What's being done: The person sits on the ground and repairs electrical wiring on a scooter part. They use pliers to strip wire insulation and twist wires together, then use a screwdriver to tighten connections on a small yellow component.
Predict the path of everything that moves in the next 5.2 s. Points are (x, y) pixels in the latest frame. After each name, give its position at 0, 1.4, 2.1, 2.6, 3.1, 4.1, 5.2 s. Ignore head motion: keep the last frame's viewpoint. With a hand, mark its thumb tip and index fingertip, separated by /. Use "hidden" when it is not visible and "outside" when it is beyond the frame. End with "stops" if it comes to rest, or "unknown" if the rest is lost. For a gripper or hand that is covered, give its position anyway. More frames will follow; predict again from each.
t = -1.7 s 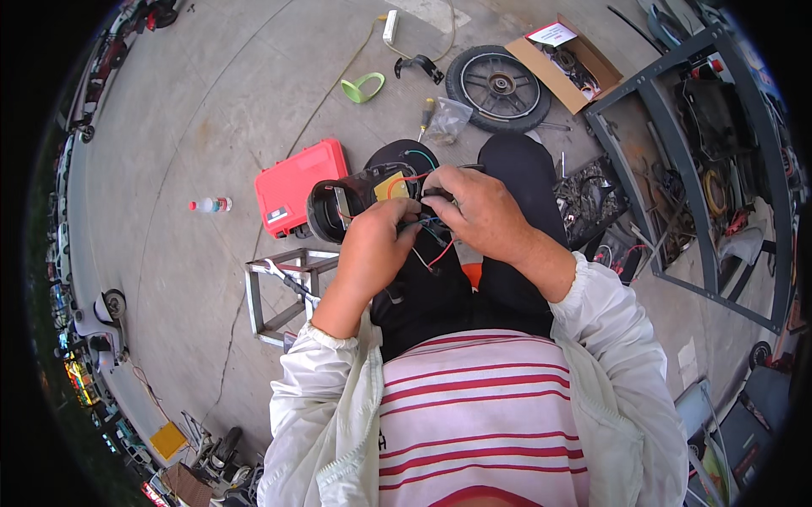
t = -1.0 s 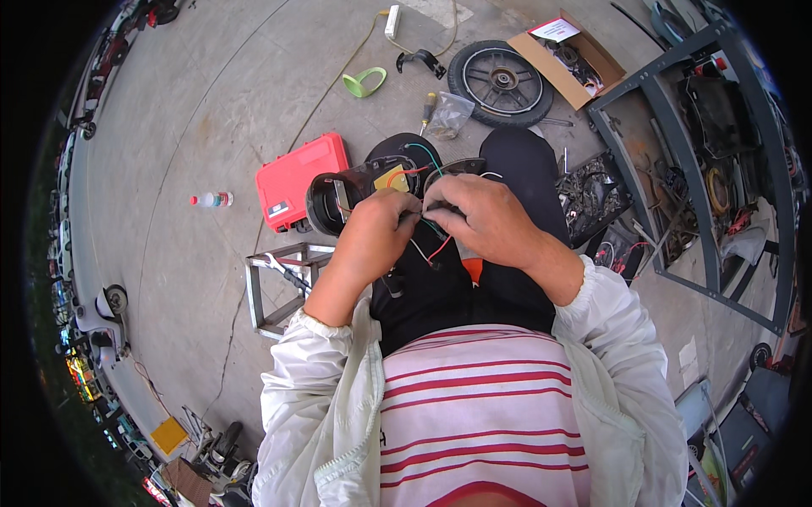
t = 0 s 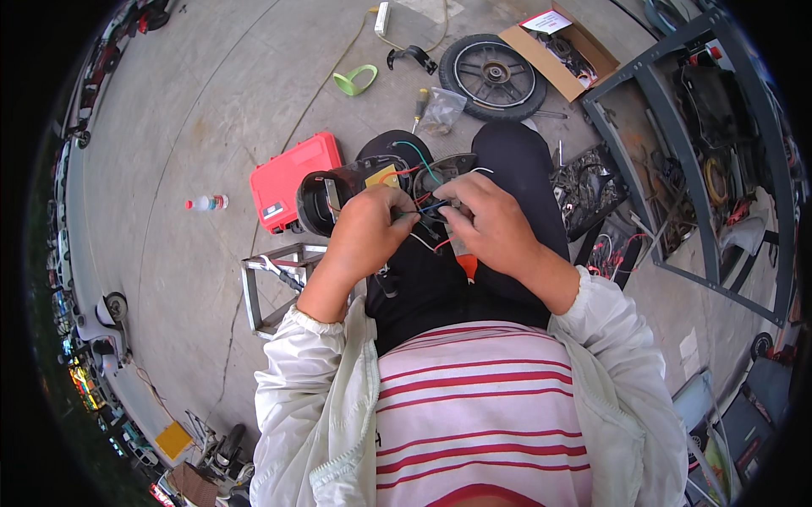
left hand: (413, 219)/(407, 209) (409, 217)/(400, 192) (407, 215)/(409, 205) (415, 220)/(409, 209) (407, 212)/(400, 183) (413, 216)/(401, 200) (414, 219)/(407, 206)
right hand: (446, 212)/(444, 200) (415, 197)/(417, 205) (427, 221)/(435, 211) (436, 220)/(436, 208) (435, 213)/(434, 204) (424, 207)/(409, 180) (421, 200)/(423, 192)

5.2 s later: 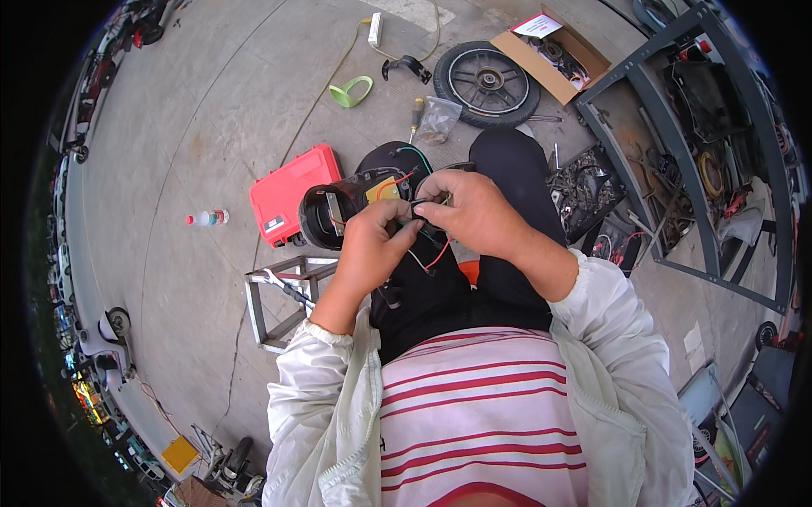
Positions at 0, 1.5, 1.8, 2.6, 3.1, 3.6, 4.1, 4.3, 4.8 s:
left hand: (416, 229)/(408, 216) (413, 225)/(413, 206) (410, 220)/(401, 207) (415, 222)/(398, 209) (412, 221)/(406, 211) (409, 224)/(409, 217) (414, 225)/(411, 215) (413, 225)/(412, 215) (412, 222)/(408, 185)
right hand: (422, 210)/(424, 202) (431, 221)/(433, 214) (432, 222)/(433, 215) (425, 209)/(426, 201) (424, 214)/(421, 203) (438, 224)/(432, 220) (433, 220)/(433, 211) (434, 222)/(434, 212) (432, 216)/(424, 210)

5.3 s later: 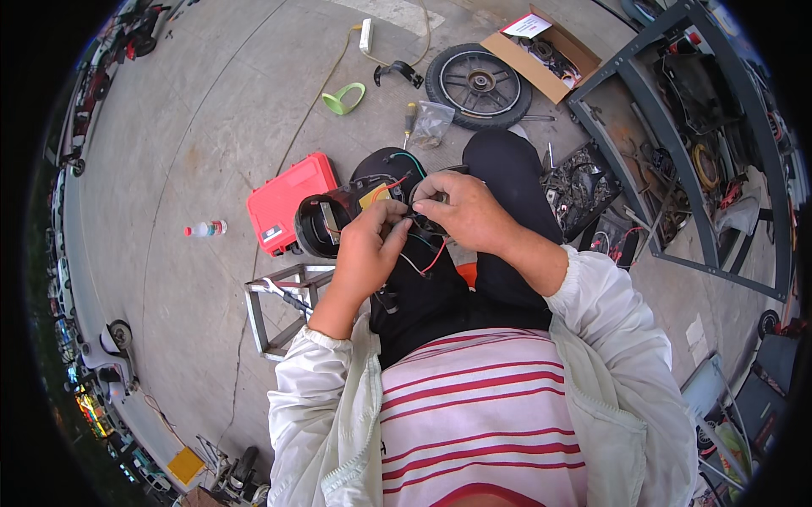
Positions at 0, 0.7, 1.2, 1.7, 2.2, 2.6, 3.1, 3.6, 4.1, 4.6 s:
left hand: (409, 226)/(401, 210) (407, 224)/(403, 222) (409, 229)/(403, 222) (409, 223)/(397, 208) (407, 224)/(395, 208) (408, 228)/(395, 209) (398, 230)/(394, 211) (388, 236)/(392, 223) (354, 271)/(350, 259) (381, 271)/(381, 270)
right hand: (420, 207)/(421, 202) (431, 230)/(426, 223) (426, 225)/(433, 219) (427, 224)/(431, 217) (421, 226)/(418, 209) (422, 226)/(419, 211) (419, 227)/(423, 217) (422, 229)/(425, 220) (464, 242)/(452, 231) (452, 252)/(447, 242)

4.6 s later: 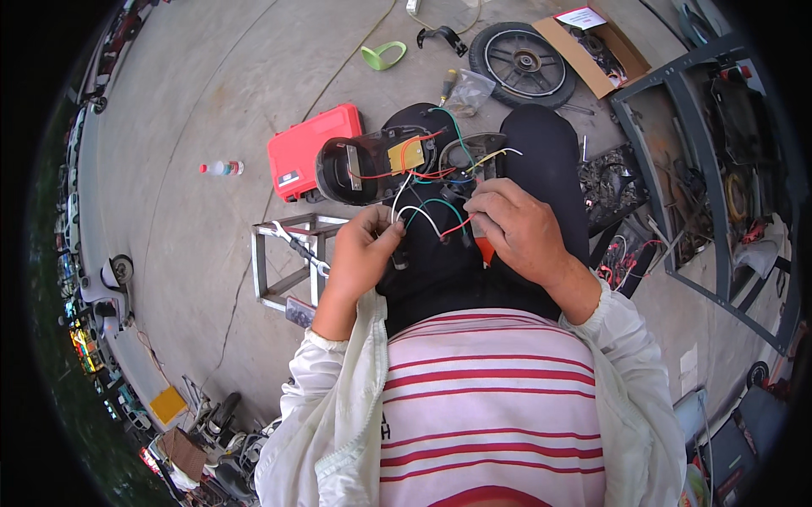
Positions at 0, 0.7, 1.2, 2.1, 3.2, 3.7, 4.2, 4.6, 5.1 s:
left hand: (398, 227)/(398, 226) (392, 214)/(393, 219) (368, 204)/(396, 224) (376, 213)/(390, 219) (374, 218)/(390, 212) (360, 205)/(382, 210) (366, 212)/(383, 210) (370, 215)/(384, 212) (378, 222)/(389, 219)
right hand: (478, 218)/(474, 206) (484, 231)/(490, 221) (496, 218)/(497, 210) (490, 156)/(491, 151) (487, 137)/(481, 131) (491, 136)/(480, 136) (489, 139)/(476, 137) (490, 139)/(478, 137) (495, 142)/(488, 141)

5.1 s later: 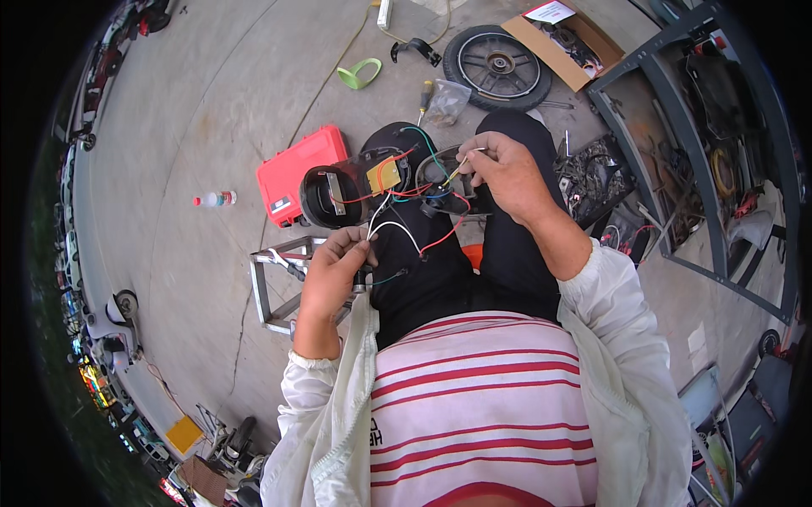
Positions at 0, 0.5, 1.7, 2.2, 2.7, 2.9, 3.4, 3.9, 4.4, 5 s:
left hand: (366, 242)/(375, 238) (375, 241)/(371, 233) (423, 242)/(440, 216) (400, 246)/(397, 224) (406, 211)/(402, 189) (405, 225)/(401, 219) (412, 214)/(397, 216) (419, 215)/(408, 213) (412, 201)/(404, 206) (428, 222)/(419, 219)
right hand: (469, 153)/(463, 152) (459, 158)/(451, 153) (447, 172)/(440, 168) (435, 183)/(435, 178) (436, 182)/(439, 179) (433, 188)/(435, 185) (439, 201)/(434, 197) (447, 192)/(433, 180) (449, 249)/(450, 232) (438, 199)/(441, 190)

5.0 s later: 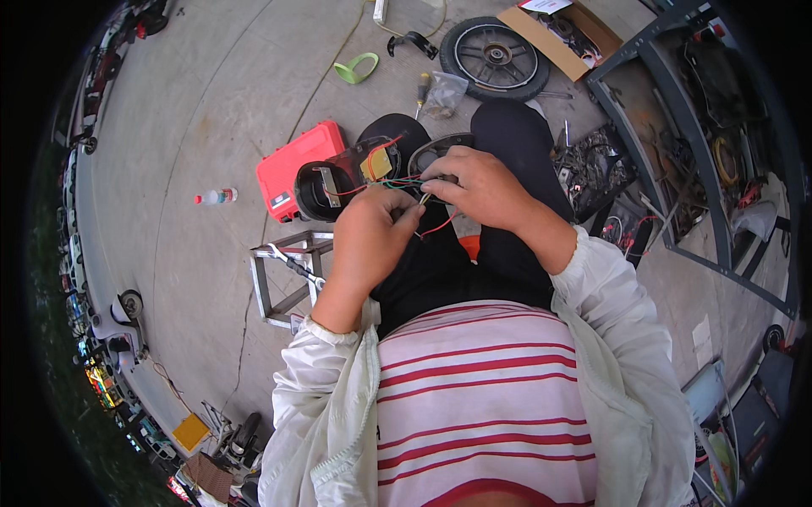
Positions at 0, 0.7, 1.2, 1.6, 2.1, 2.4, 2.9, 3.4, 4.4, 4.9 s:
left hand: (420, 212)/(411, 210) (430, 199)/(424, 191) (352, 161)/(358, 148) (337, 204)/(339, 198) (372, 232)/(365, 221) (374, 228)/(371, 217) (389, 223)/(383, 205) (371, 230)/(379, 220) (362, 238)/(371, 240) (338, 226)/(368, 226)
right hand: (429, 189)/(433, 180) (444, 180)/(444, 168) (459, 162)/(453, 161) (460, 161)/(454, 162) (460, 160)/(456, 161) (461, 161)/(454, 161) (434, 195)/(432, 185) (434, 203)/(427, 192) (461, 163)/(454, 159) (457, 166)/(450, 162)

